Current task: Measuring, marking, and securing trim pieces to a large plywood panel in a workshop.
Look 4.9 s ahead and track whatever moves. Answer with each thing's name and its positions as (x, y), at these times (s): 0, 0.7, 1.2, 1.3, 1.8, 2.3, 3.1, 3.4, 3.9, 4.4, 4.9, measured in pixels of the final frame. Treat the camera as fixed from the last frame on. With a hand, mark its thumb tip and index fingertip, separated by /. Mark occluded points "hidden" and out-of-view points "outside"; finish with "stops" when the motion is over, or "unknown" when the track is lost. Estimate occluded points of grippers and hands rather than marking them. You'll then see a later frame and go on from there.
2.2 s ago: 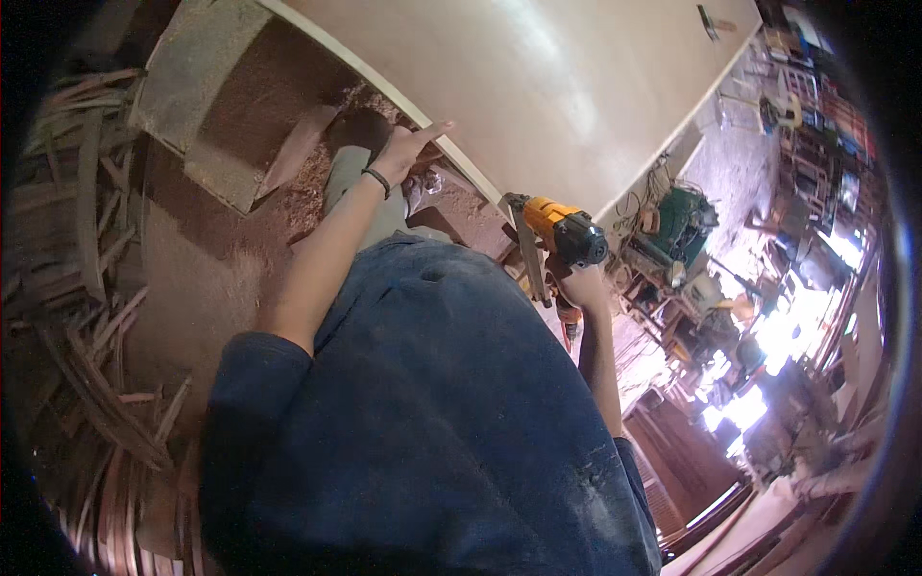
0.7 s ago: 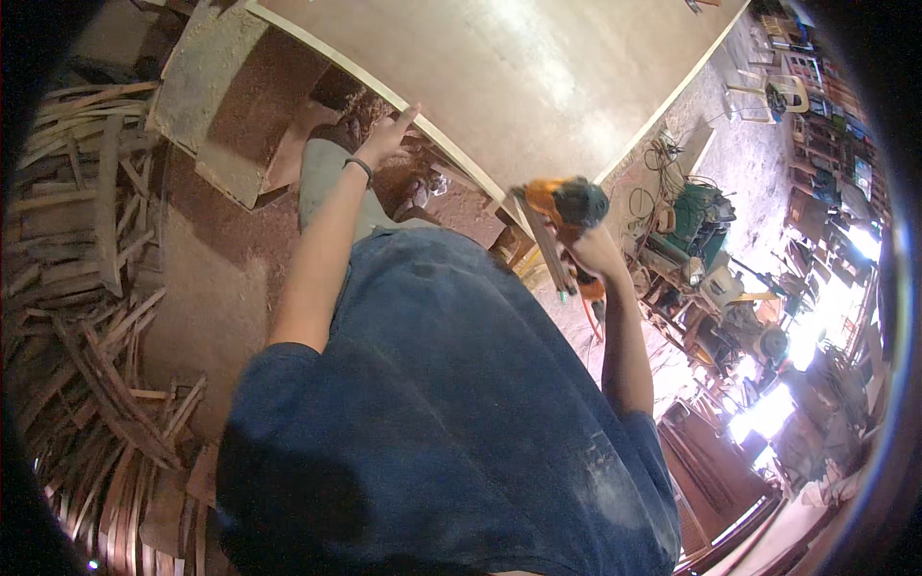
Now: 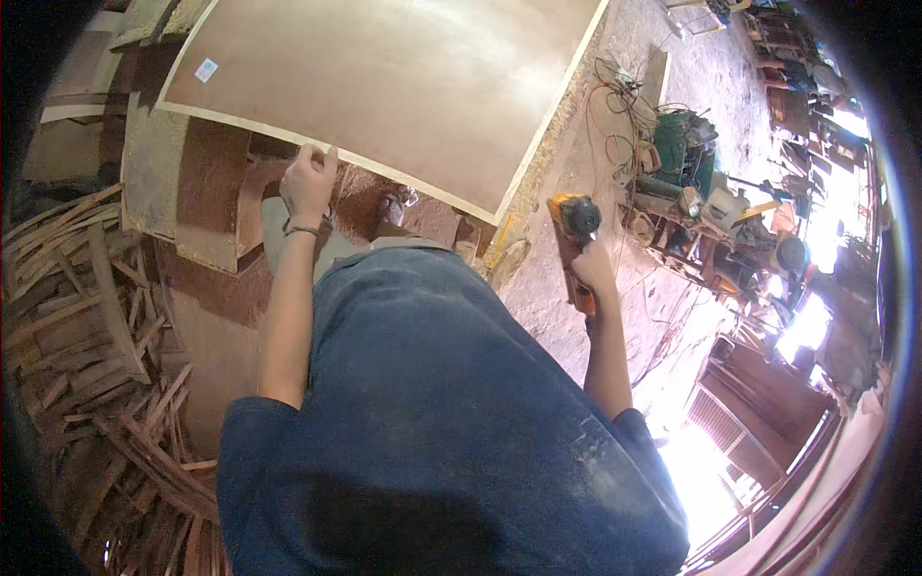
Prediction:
orange and black pneumatic nail gun: (576, 235) (525, 220) (505, 155) (494, 148) (461, 122) (415, 99) outside outside outside outside outside
left hand: (341, 147)/(324, 156) (398, 158)/(371, 123) (306, 87)/(277, 64) (299, 71)/(269, 51) outside outside outside outside outside outside outside
right hand: (564, 242)/(565, 230) (523, 232)/(521, 219) (500, 172)/(497, 153) (496, 162)/(491, 145) (458, 132)/(468, 110) (420, 107)/(438, 79) outside outside outside outside (335, 7)/outside

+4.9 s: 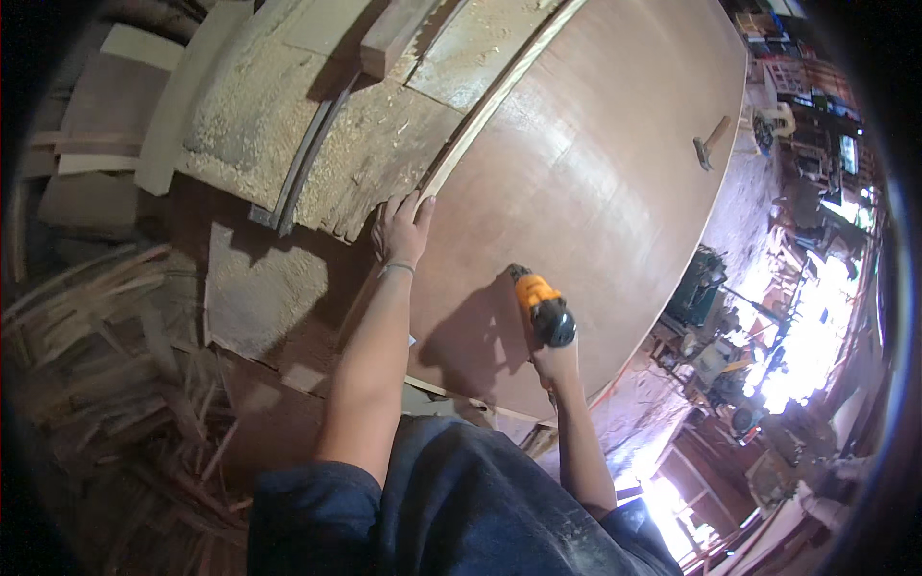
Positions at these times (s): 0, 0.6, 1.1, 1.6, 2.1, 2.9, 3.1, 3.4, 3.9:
orange and black pneumatic nail gun: (543, 310) (527, 308) (521, 300) (545, 299) (471, 265) (448, 296) (450, 298) (451, 298) (428, 311)
left hand: (430, 201)/(417, 193) (464, 129)/(452, 126) (474, 127)/(458, 123) (389, 279)/(367, 274) (396, 271)/(380, 266) (379, 305)/(370, 289) (381, 300)/(369, 285) (364, 298)/(367, 282) (356, 285)/(367, 291)
right hand: (529, 325)/(532, 306) (524, 329)/(541, 289) (515, 324)/(541, 276) (535, 310)/(534, 298) (459, 283)/(463, 275) (440, 314)/(437, 307) (441, 315)/(438, 309) (441, 317)/(439, 310) (421, 328)/(421, 322)

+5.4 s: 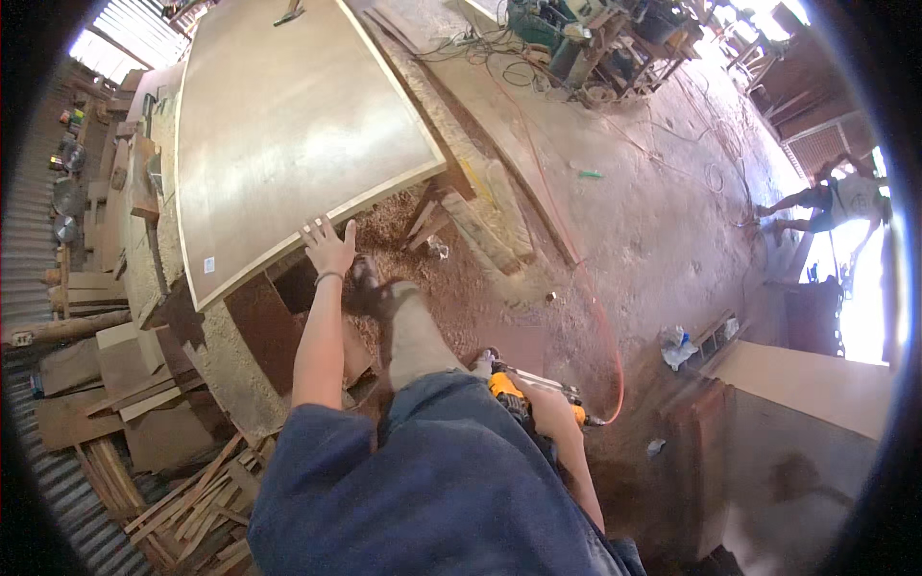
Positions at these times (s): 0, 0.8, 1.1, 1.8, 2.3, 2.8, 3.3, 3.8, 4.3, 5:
orange and black pneumatic nail gun: (521, 399) (624, 370) (655, 303) (590, 84) (460, 7) (387, 37) (388, 24) (381, 31) (389, 52) (386, 75)
left hand: (353, 219)/(322, 210) (349, 215)/(313, 222) (378, 186)/(340, 204) (402, 191)/(354, 220) (404, 183)/(366, 220) (396, 180)/(377, 220) (398, 182)/(380, 223) (399, 185)/(383, 225) (391, 176)/(375, 220) (383, 181)/(386, 233)
right hand: (532, 404)/(513, 373) (628, 383)/(618, 356) (662, 306)/(651, 280) (598, 93)/(586, 86) (465, 14)/(464, 17) (396, 36)/(395, 43) (396, 25)/(393, 30) (390, 31)/(390, 35) (399, 48)/(392, 55) (399, 70)/(392, 80)

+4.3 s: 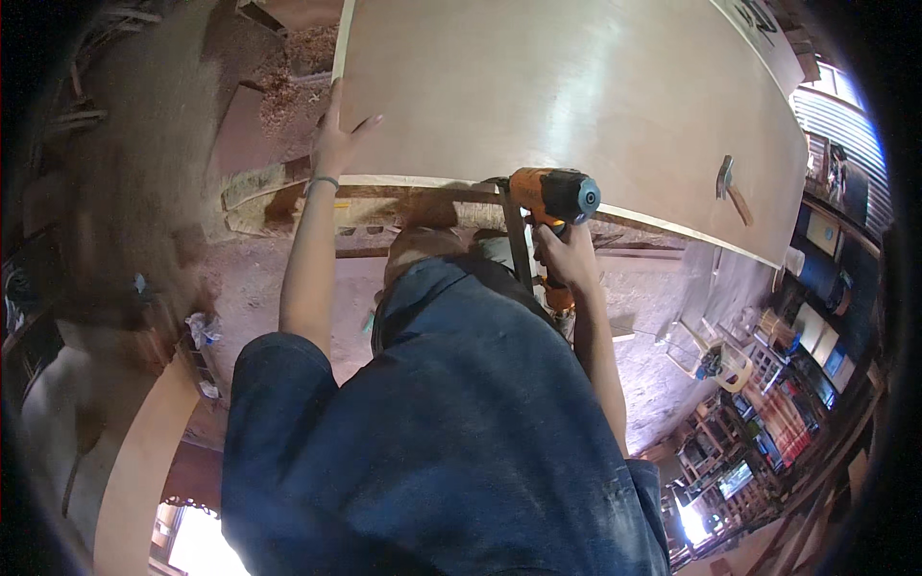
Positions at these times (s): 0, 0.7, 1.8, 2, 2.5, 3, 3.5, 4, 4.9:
orange and black pneumatic nail gun: (546, 213) (498, 183) (492, 169) (498, 157) (438, 168) (586, 204) (582, 306) (618, 308) (674, 243)
left hand: (382, 116)/(342, 78) (381, 104)/(328, 84) (382, 94)/(365, 101) (387, 93)/(371, 97) (383, 88)/(363, 98) (385, 97)/(371, 118) (356, 99)/(320, 90) (546, 182)/(544, 143) unknown
right hand: (541, 228)/(542, 214) (490, 201)/(490, 186) (485, 187)/(483, 181) (493, 178)/(486, 165) (438, 186)/(436, 176) (574, 219)/(572, 205) (563, 321)/(574, 312) (612, 313)/(615, 307) (669, 246)/(667, 239)

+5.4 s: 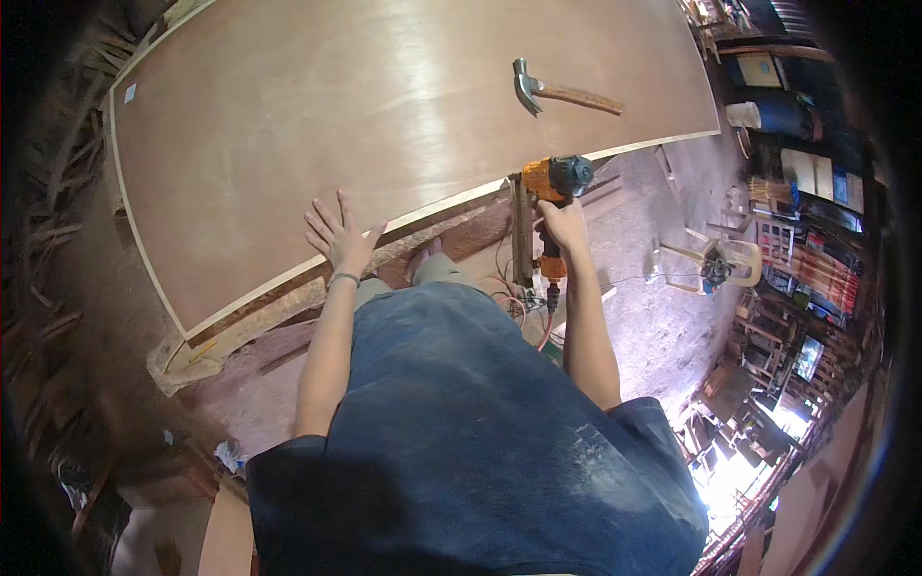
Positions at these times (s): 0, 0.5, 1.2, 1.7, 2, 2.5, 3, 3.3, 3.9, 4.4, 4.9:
orange and black pneumatic nail gun: (549, 197) (542, 188) (479, 212) (454, 224) (444, 223) (408, 232) (487, 232) (562, 254) (606, 264) (648, 219) (638, 174)
right hand: (538, 202)/(539, 203) (537, 196)/(541, 189) (473, 225)/(470, 214) (449, 239)/(448, 225) (436, 236)/(439, 228) (406, 252)/(404, 239) (485, 250)/(478, 236) (555, 266)/(552, 258) (603, 272)/(600, 264) (641, 224)/(638, 222) (632, 177)/(627, 178)

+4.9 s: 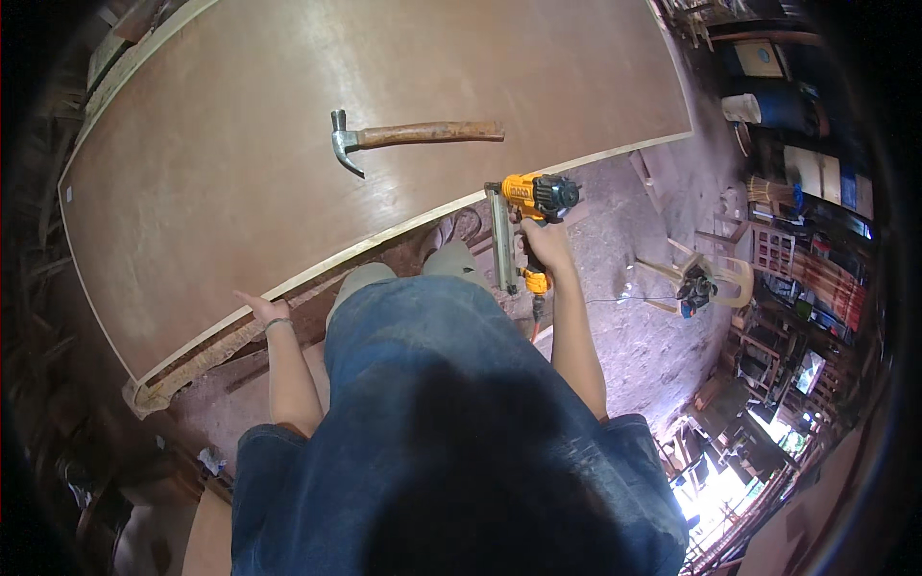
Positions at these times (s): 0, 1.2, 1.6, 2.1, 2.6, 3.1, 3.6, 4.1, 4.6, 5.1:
orange and black pneumatic nail gun: (532, 213) (536, 204) (516, 218) (506, 222) (462, 234) (427, 244) (468, 243) (566, 250) (625, 211) (653, 174)
left hand: (232, 291)/(249, 285) (254, 296)/(243, 298) (241, 291)/(259, 285) (250, 282)/(264, 278) (252, 282)/(267, 281) (254, 282)/(265, 278) (255, 277)/(270, 278) (243, 290)/(257, 290) (293, 270)/(302, 266) (374, 215)/(386, 213)
right hand: (521, 219)/(517, 220) (528, 215)/(528, 210) (504, 227)/(505, 224) (492, 232)/(495, 226) (454, 247)/(457, 243) (422, 262)/(424, 238) (455, 261)/(463, 252) (557, 241)/(553, 241) (616, 210)/(614, 207) (649, 174)/(642, 175)

